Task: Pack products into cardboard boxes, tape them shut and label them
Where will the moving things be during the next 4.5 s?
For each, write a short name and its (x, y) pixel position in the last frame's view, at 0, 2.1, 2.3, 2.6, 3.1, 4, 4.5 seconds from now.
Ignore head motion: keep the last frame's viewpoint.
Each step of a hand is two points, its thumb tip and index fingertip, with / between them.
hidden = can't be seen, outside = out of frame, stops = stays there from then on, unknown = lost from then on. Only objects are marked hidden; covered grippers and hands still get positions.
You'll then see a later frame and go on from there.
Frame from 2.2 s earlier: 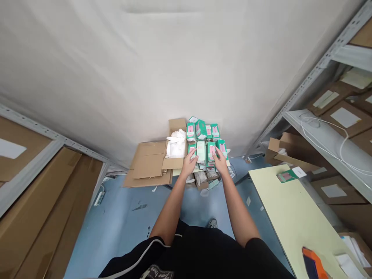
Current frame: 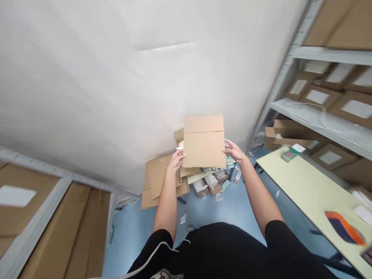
small brown cardboard box: (204, 142) (316, 170) (313, 170) (311, 169) (311, 166) (309, 166) (307, 171)
left hand: (187, 154)/(185, 150) (326, 153)/(319, 147) (319, 153)/(311, 147) (307, 151)/(297, 146) (303, 152)/(291, 147) (304, 149)/(293, 152) (299, 155)/(295, 159)
right hand: (223, 151)/(221, 140) (331, 187)/(330, 185) (338, 182)/(342, 186) (339, 175)/(347, 180) (337, 174)/(349, 173) (330, 170)/(335, 172) (330, 173)/(339, 173)

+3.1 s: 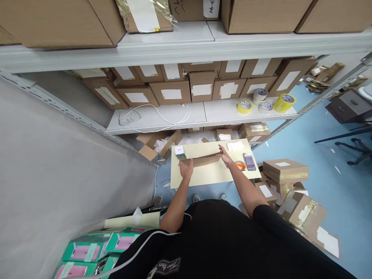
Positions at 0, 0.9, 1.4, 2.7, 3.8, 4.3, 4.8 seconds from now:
left hand: (191, 160)/(181, 159) (189, 156)/(186, 162) (192, 163)/(193, 166) (199, 169)/(194, 159) (197, 163)/(194, 160) (195, 160)/(190, 156) (200, 160)/(194, 157)
right hand: (216, 155)/(217, 145) (211, 153)/(213, 149) (214, 155)/(214, 147) (210, 169)/(213, 158) (210, 164)/(215, 157) (210, 164)/(213, 158) (216, 166)/(218, 160)

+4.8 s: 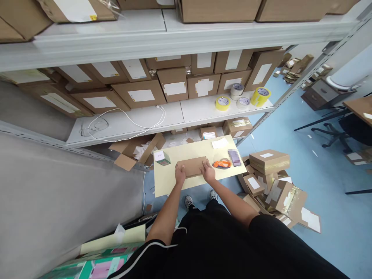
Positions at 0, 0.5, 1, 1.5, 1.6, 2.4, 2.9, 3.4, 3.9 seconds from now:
orange and blue tape dispenser: (222, 164) (222, 164) (223, 161) (209, 157) (205, 161) (203, 168) (200, 168) (191, 166) (189, 165)
left hand: (183, 164)/(177, 161) (182, 164)/(178, 162) (183, 164)/(178, 163) (184, 164)/(179, 162) (184, 164)/(179, 162) (189, 155)/(194, 163) (190, 151)/(190, 156) (167, 165)/(173, 167) (179, 164)/(185, 171)
right hand: (201, 168)/(203, 161) (224, 148)/(223, 143) (221, 168)/(221, 163) (208, 164)/(207, 156) (204, 168)/(203, 159) (203, 172)/(203, 167) (201, 173)/(201, 168) (194, 165)/(198, 165) (193, 165)/(197, 165)

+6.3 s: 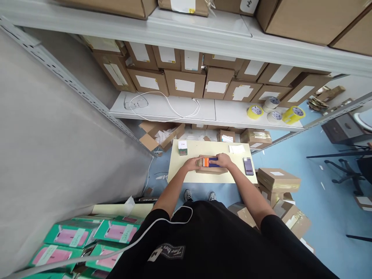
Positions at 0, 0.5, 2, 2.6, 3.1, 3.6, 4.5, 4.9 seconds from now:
small brown cardboard box: (211, 166) (213, 163) (211, 163) (208, 162) (214, 158) (212, 158) (201, 188) (185, 255)
orange and blue tape dispenser: (209, 162) (238, 162) (236, 167) stops
left hand: (202, 169)/(202, 156) (202, 168)/(201, 156) (207, 160)/(202, 157) (205, 168)/(197, 161) (203, 167)/(197, 153) (203, 163)/(204, 162) (199, 206)/(201, 205) outside/(188, 275)
right hand: (208, 161)/(216, 162) (238, 162)/(247, 163) (222, 162)/(224, 161) (218, 168)/(220, 163) (221, 169)/(225, 162) (221, 164)/(225, 156) (214, 172)/(210, 161) (181, 236)/(171, 223)

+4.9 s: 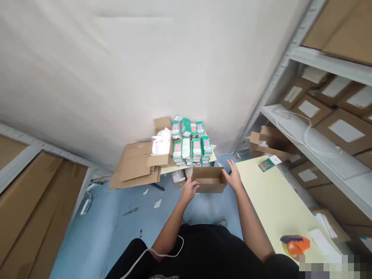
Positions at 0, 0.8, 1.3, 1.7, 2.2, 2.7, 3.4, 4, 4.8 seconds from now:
small brown cardboard box: (209, 180) (150, 173) (151, 166) (150, 167) (145, 175) (148, 181) (229, 186) (293, 195) (283, 168)
white padding piece: hidden hidden hidden (156, 143) (144, 150) (149, 176) (227, 186) (293, 194) (281, 163)
left hand: (197, 185)/(199, 185) (150, 179)/(151, 179) (151, 177)/(153, 178) (149, 178)/(153, 178) (146, 183)/(149, 182) (151, 188)/(154, 188) (214, 186)/(216, 187) (264, 186)/(267, 188) (270, 155)/(273, 150)
right hand: (224, 169)/(227, 160) (157, 156)/(158, 148) (154, 152)/(156, 145) (161, 149)/(160, 146) (152, 149)/(154, 148) (162, 181)/(163, 175) (242, 185)/(242, 176) (300, 204)/(307, 198) (280, 156)/(276, 157)

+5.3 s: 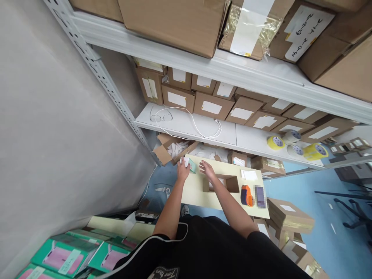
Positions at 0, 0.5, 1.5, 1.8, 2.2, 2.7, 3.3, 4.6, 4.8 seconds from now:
small brown cardboard box: (222, 184) (222, 184) (228, 184) (228, 190) (233, 235) outside outside outside outside
green product box with white top: (189, 164) (221, 172) (222, 184) (221, 188) (220, 226) outside outside outside outside
left hand: (189, 164)/(182, 157) (209, 169)/(206, 163) (215, 189)/(215, 189) (218, 197)/(217, 199) (219, 249)/(219, 249) outside outside outside outside
right hand: (203, 161)/(200, 160) (233, 173)/(233, 168) (240, 190)/(242, 181) (249, 194)/(249, 184) (242, 215)/(236, 200) outside outside outside outside

